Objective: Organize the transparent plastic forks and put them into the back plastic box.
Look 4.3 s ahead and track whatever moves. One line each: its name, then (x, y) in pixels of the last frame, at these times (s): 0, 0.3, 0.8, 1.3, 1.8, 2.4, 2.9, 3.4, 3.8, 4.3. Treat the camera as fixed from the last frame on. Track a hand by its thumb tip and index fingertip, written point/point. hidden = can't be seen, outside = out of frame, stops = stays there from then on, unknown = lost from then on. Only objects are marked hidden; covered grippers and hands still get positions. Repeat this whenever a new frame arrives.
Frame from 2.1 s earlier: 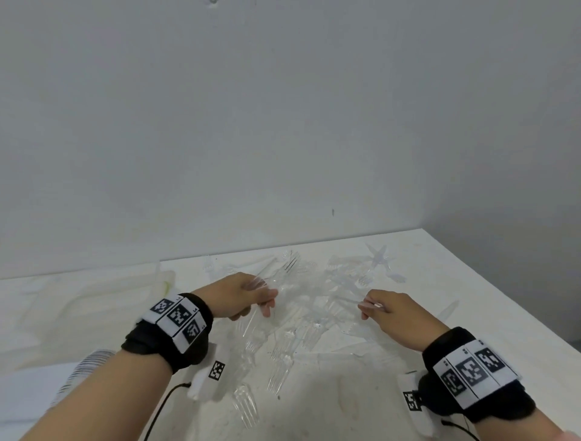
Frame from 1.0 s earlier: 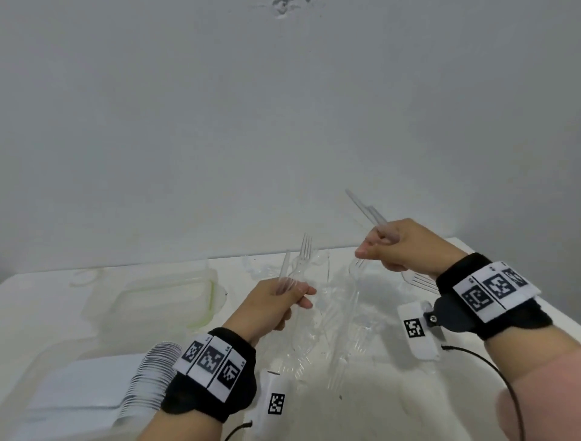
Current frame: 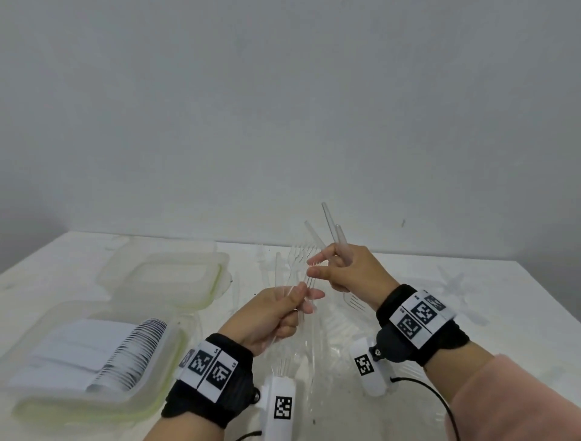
small bunch of clear plastic forks: (290, 291) (277, 290) (272, 285) (275, 282) (277, 279) (283, 287) (285, 297) (265, 287) (269, 287) (283, 288)
stacked bunch of clear plastic forks: (341, 253) (340, 265) (334, 294) (334, 294) (325, 298) (328, 299) (331, 304) (349, 282) (339, 289) (337, 284)
left hand: (303, 282)/(315, 302) (285, 275)/(300, 289) (285, 270)/(294, 280) (288, 268)/(295, 287) (288, 265)/(293, 280) (283, 269)/(298, 281) (292, 288)/(303, 284) (265, 262)/(273, 256) (267, 260)/(275, 253) (292, 275)/(297, 269)
right hand: (307, 270)/(313, 265) (305, 275)/(313, 279) (303, 306)/(310, 311) (304, 307)/(309, 308) (295, 313)/(303, 319) (297, 314)/(309, 315) (306, 315)/(316, 322) (317, 297)/(329, 304) (301, 302)/(306, 309) (303, 297)/(308, 307)

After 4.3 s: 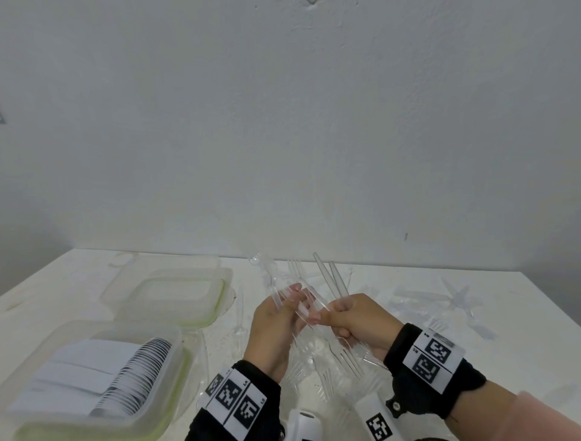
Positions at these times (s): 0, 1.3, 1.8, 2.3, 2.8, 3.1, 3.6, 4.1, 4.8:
small bunch of clear plastic forks: (289, 305) (223, 268) (317, 288) (327, 294) (305, 290) (300, 294) (311, 296) (294, 302) (275, 310)
stacked bunch of clear plastic forks: (343, 300) (398, 302) (406, 293) (395, 283) (384, 274) (388, 276) (384, 278) (378, 286) (334, 309)
left hand: (298, 291)/(302, 285) (232, 266)/(240, 256) (310, 289)/(321, 291) (317, 304)/(326, 308) (300, 300)/(315, 305) (305, 303)/(320, 306) (314, 303)/(327, 305) (303, 309)/(316, 310) (286, 307)/(294, 328)
right hand: (309, 314)/(314, 324) (360, 323)/(370, 332) (367, 302)/(375, 311) (364, 282)/(362, 291) (354, 263)/(351, 280) (351, 262)/(349, 279) (349, 268)/(348, 278) (338, 283)/(340, 291) (302, 317)/(311, 336)

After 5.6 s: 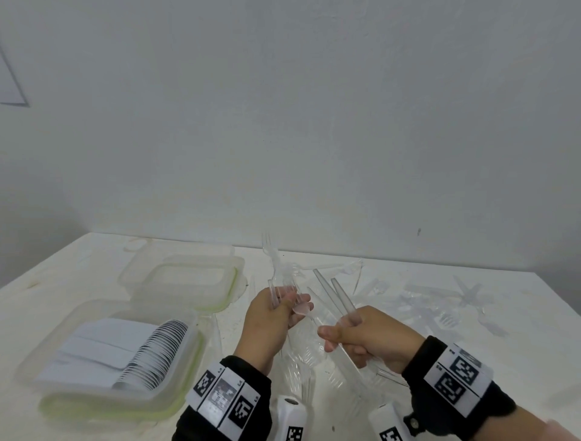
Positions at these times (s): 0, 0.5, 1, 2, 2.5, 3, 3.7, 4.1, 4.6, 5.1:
small bunch of clear plastic forks: (280, 298) (270, 291) (277, 295) (284, 296) (284, 299) (274, 299) (274, 300) (305, 308) (317, 315) (302, 309)
stacked bunch of clear plastic forks: (350, 316) (359, 312) (356, 325) (346, 302) (341, 307) (362, 292) (435, 268) (399, 259) (357, 267) (356, 305)
clear plastic fork: hidden hidden hidden hidden hidden hidden (367, 292) (370, 332) (339, 339) hidden
left hand: (290, 289)/(302, 292) (281, 282)/(290, 282) (285, 287)/(294, 277) (289, 290)/(303, 285) (290, 285)/(301, 283) (278, 283)/(287, 281) (277, 283)/(286, 283) (313, 291)/(322, 295) (330, 302)/(340, 303) (307, 292)/(316, 290)
right hand: (316, 330)/(327, 348) (321, 324)/(327, 341) (317, 335)/(317, 353) (316, 305)/(328, 312) (311, 309)/(325, 317) (353, 297)/(338, 306) (395, 275)/(400, 280) (365, 282)/(375, 286) (325, 299)/(342, 293) (327, 327)/(318, 305)

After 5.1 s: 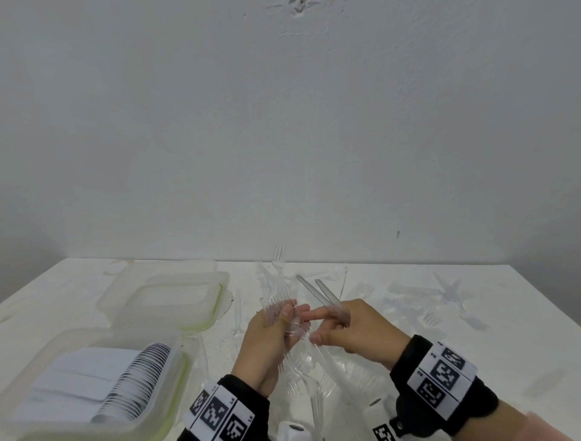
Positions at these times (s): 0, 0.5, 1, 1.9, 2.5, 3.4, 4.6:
small bunch of clear plastic forks: (286, 320) (280, 321) (274, 317) (272, 317) (295, 321) (303, 333) (277, 315)
stacked bunch of clear plastic forks: (338, 312) (333, 326) (337, 325) (335, 311) (346, 286) (351, 294) (319, 349)
left hand: (290, 303)/(299, 300) (284, 300)/(300, 304) (277, 298)/(288, 298) (271, 299)/(283, 298) (300, 306)/(310, 311) (304, 313)/(316, 315) (281, 298)/(295, 308)
right hand: (311, 337)/(300, 315) (304, 341)/(293, 322) (307, 349)/(290, 318) (325, 299)/(318, 308) (351, 264)/(344, 277) (359, 278)/(356, 281) (337, 318)/(324, 300)

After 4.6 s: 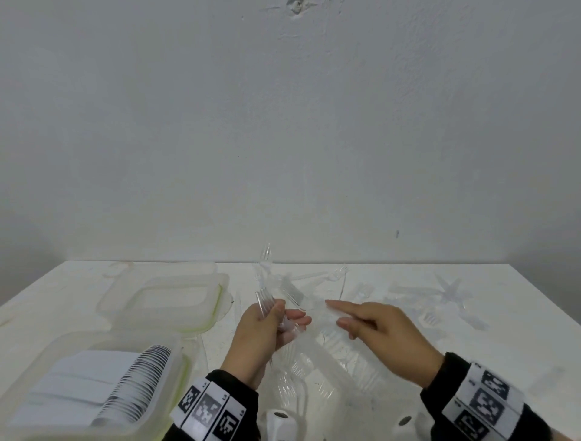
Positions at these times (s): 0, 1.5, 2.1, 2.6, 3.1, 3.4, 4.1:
small bunch of clear plastic forks: (277, 316) (282, 315) (280, 314) (275, 315) (271, 313) (268, 310) (259, 313)
stacked bunch of clear plastic forks: (320, 350) (312, 337) (309, 337) (307, 335) (303, 329) (303, 326) (313, 313)
left hand: (281, 300)/(295, 309) (278, 293)/(298, 296) (275, 288)/(292, 296) (271, 284)/(290, 292) (261, 287)/(289, 291) (259, 286)/(293, 291) (257, 292)/(272, 295)
right hand: (337, 319)/(324, 302) (328, 341)/(308, 307) (318, 341)/(300, 309) (318, 338)/(299, 302) (317, 341)/(296, 305) (313, 337)/(298, 300) (327, 331)/(308, 295)

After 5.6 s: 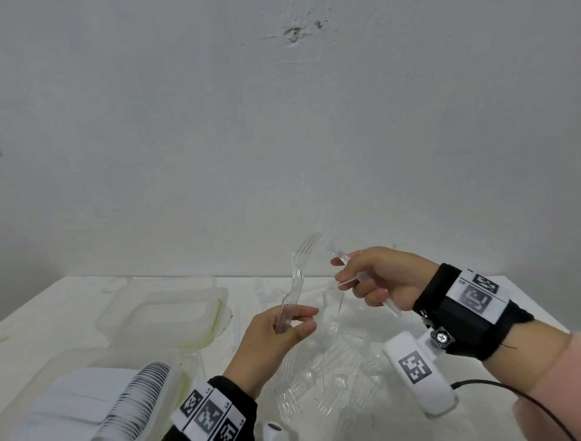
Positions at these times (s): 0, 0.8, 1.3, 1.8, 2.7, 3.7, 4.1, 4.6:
small bunch of clear plastic forks: (286, 314) (278, 307) (282, 312) (278, 316) (275, 292) (292, 305) (297, 323) (287, 305)
stacked bunch of clear plastic forks: (359, 273) (322, 295) (311, 303) (307, 306) (336, 291) (332, 251) (322, 266) (334, 266)
clear plastic fork: hidden hidden hidden hidden hidden (315, 340) (308, 345) (302, 340)
left hand: (313, 319)/(315, 311) (307, 311)/(309, 304) (314, 322)/(312, 322) (316, 322)/(307, 324) (276, 285)/(300, 292) (292, 299)/(310, 311) (306, 305)/(323, 314) (287, 295)/(300, 292)
right hand: (340, 280)/(337, 263) (327, 308)/(319, 287) (315, 317)/(306, 286) (307, 333)/(298, 288) (327, 309)/(324, 280) (323, 280)/(329, 278) (312, 298)/(319, 296) (324, 276)/(322, 283)

